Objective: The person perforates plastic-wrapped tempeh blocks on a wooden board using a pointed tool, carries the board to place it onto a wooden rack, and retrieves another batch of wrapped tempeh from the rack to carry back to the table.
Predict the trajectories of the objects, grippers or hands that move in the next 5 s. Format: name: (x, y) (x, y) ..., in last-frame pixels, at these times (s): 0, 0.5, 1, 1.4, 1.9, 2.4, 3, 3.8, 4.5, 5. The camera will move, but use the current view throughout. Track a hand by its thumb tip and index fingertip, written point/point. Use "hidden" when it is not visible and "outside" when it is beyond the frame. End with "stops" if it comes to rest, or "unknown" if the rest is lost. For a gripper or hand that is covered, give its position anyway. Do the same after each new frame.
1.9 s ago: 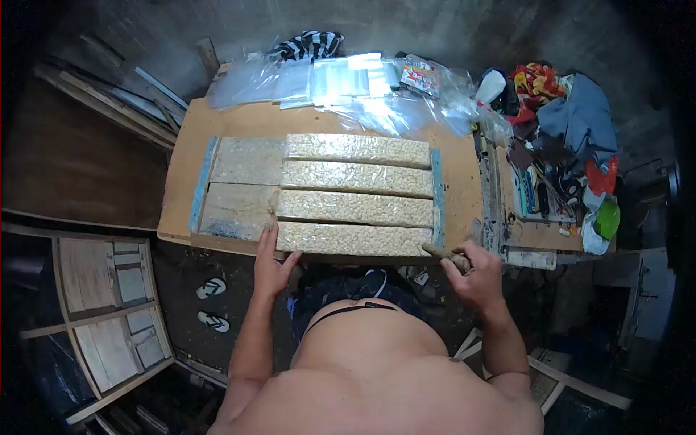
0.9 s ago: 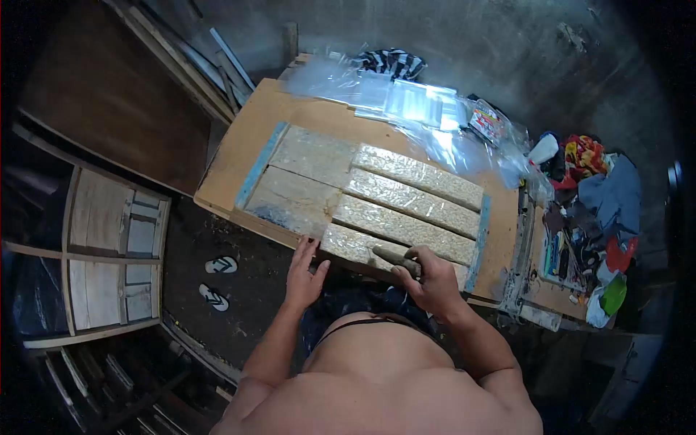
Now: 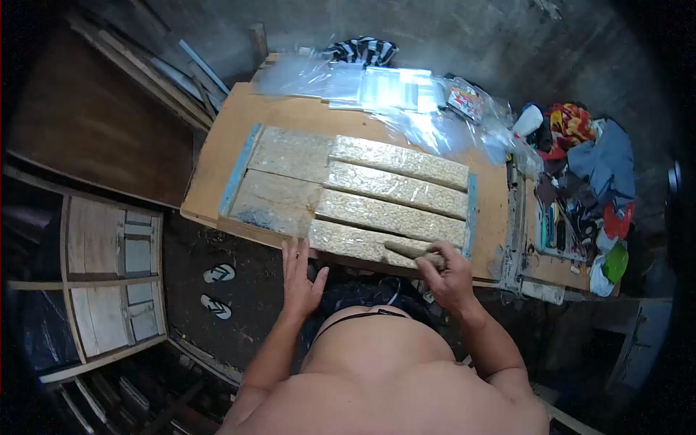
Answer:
pointed wooden-handled tool: (414, 253) (473, 266) (494, 256) (462, 239) (415, 226) (367, 205) (386, 174) (468, 203) (496, 220) (485, 179)
left hand: (325, 270)/(305, 240) (361, 275)/(356, 242) (361, 274)/(357, 240) (354, 280)/(350, 245) (336, 281)/(324, 248) unknown
right hand: (425, 260)/(434, 252) (478, 273)/(486, 270) (499, 259)/(507, 258) (465, 244)/(477, 238) (415, 236)/(426, 224) (375, 215)/(384, 203) (381, 172)/(393, 167) (474, 207)/(478, 207) (511, 218)/(516, 219) (488, 178)/(496, 178)

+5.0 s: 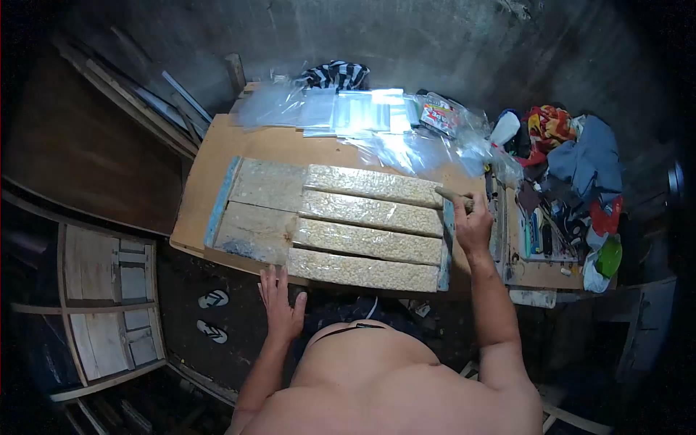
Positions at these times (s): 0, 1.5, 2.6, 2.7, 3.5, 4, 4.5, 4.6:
pointed wooden-handled tool: (455, 197) (347, 168) (471, 212) (472, 201) (473, 225) (462, 227) stops
left hand: (304, 294)/(282, 267) (282, 299)/(258, 276) (309, 288)/(285, 261) (309, 290)/(285, 263) (316, 297)/(294, 269) (319, 270)/(302, 242) unknown
right hand: (457, 197)/(466, 195) (342, 172)/(353, 162) (481, 210)/(486, 210) (479, 204)/(483, 203) (483, 231)/(485, 231) (452, 245)/(459, 236) (441, 232)/(443, 222) (440, 232)/(444, 222)

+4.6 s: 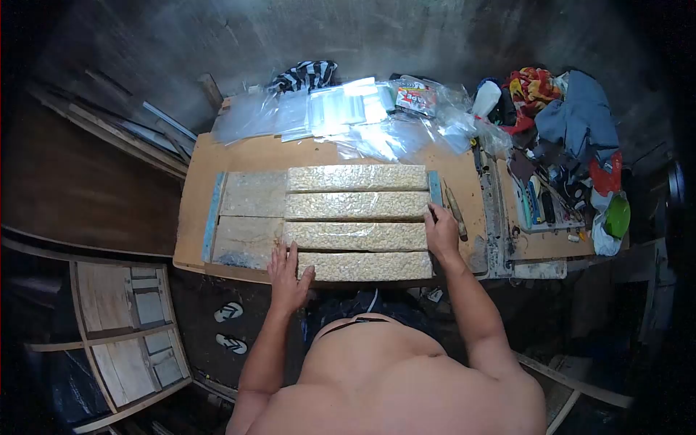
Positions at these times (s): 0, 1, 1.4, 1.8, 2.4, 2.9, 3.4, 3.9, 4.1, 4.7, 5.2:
left hand: (311, 269)/(293, 242) (311, 270)/(292, 246) (309, 282)/(285, 258) (294, 315)/(271, 301) (307, 403)/(313, 403) (318, 419)/(328, 414) (333, 424)/(342, 416) (359, 409)/(370, 401) (353, 403)/(361, 399) (354, 397)/(363, 395) (339, 418)/(346, 414)
right hand: (428, 215)/(431, 205) (409, 273)/(416, 255) (398, 285)/(402, 257) (378, 284)/(376, 259) (337, 270)/(324, 260) (332, 275)/(334, 276) (281, 282)/(276, 268) (270, 304)/(252, 294) (272, 302)/(252, 292) (272, 322)/(253, 312) (262, 391)/(245, 387)

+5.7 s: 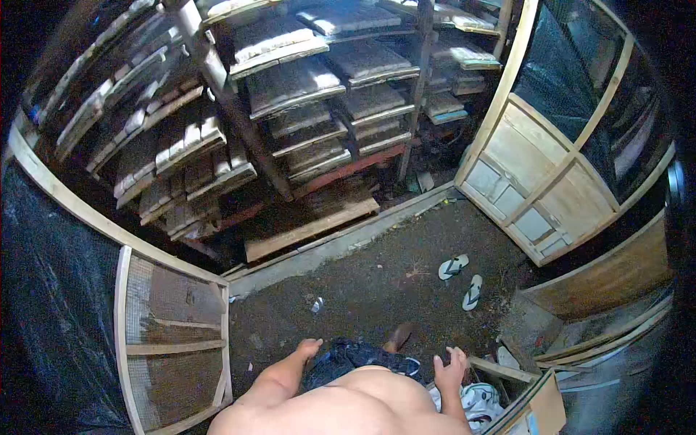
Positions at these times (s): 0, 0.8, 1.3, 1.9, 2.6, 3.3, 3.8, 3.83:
left hand: (323, 338)/(317, 341) (360, 271)/(347, 274) (357, 238)/(352, 247) (347, 199)/(341, 206) (364, 159)/(354, 163) (355, 156)/(355, 161) stops
right hand: (436, 360)/(449, 349) (472, 271)/(477, 264) (457, 233)/(460, 231) (395, 152)/(394, 158) (386, 145)/(386, 146) stops

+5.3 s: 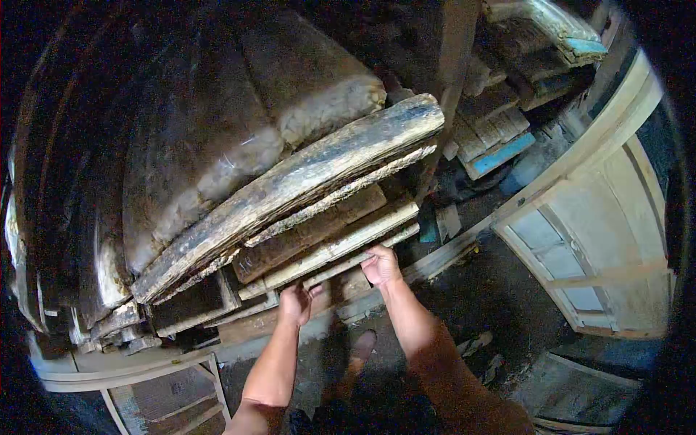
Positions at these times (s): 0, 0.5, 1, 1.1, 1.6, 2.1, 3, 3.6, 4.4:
plain wooden board with wrapped tempeh: (357, 258) (359, 255) (363, 254) (362, 254) (371, 249) (372, 248) (370, 255) (367, 265) (369, 262)
left hand: (292, 274)/(305, 271) (276, 246)/(289, 238) (286, 240)/(298, 232) (286, 239)/(298, 232) (294, 240)/(308, 233) (282, 225)/(298, 218) (284, 238)/(302, 231) (277, 263)/(298, 251) (287, 246)/(307, 240)
right hand: (370, 249)/(377, 247) (370, 248)/(372, 242) (373, 247)/(374, 247) (370, 248)/(374, 249) (381, 241)/(391, 246) (395, 230)/(388, 214) (396, 242)/(393, 239) (402, 273)/(391, 261) (406, 266)/(398, 257)

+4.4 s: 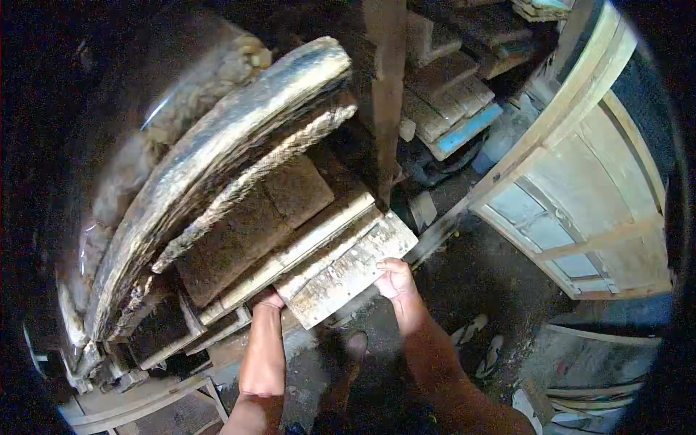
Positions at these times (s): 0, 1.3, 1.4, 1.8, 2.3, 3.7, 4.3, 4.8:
plain wooden board with wrapped tempeh: (340, 264) (355, 295) (352, 295) (355, 295) (358, 297) (450, 352) (503, 368) (573, 360)
left hand: (253, 259)/(274, 249) (269, 351)/(313, 323) (269, 352)/(312, 323) (252, 323)/(301, 299) (251, 280)/(275, 260) (385, 384)/(412, 371) (473, 410)/(488, 400) (554, 413)/(570, 406)
right hand: (382, 262)/(373, 253) (426, 353)/(427, 347) (423, 350)/(424, 346) (425, 351)/(424, 352) (442, 345)/(440, 345) (544, 386)/(537, 383) (562, 417)/(557, 411) outside/(577, 426)

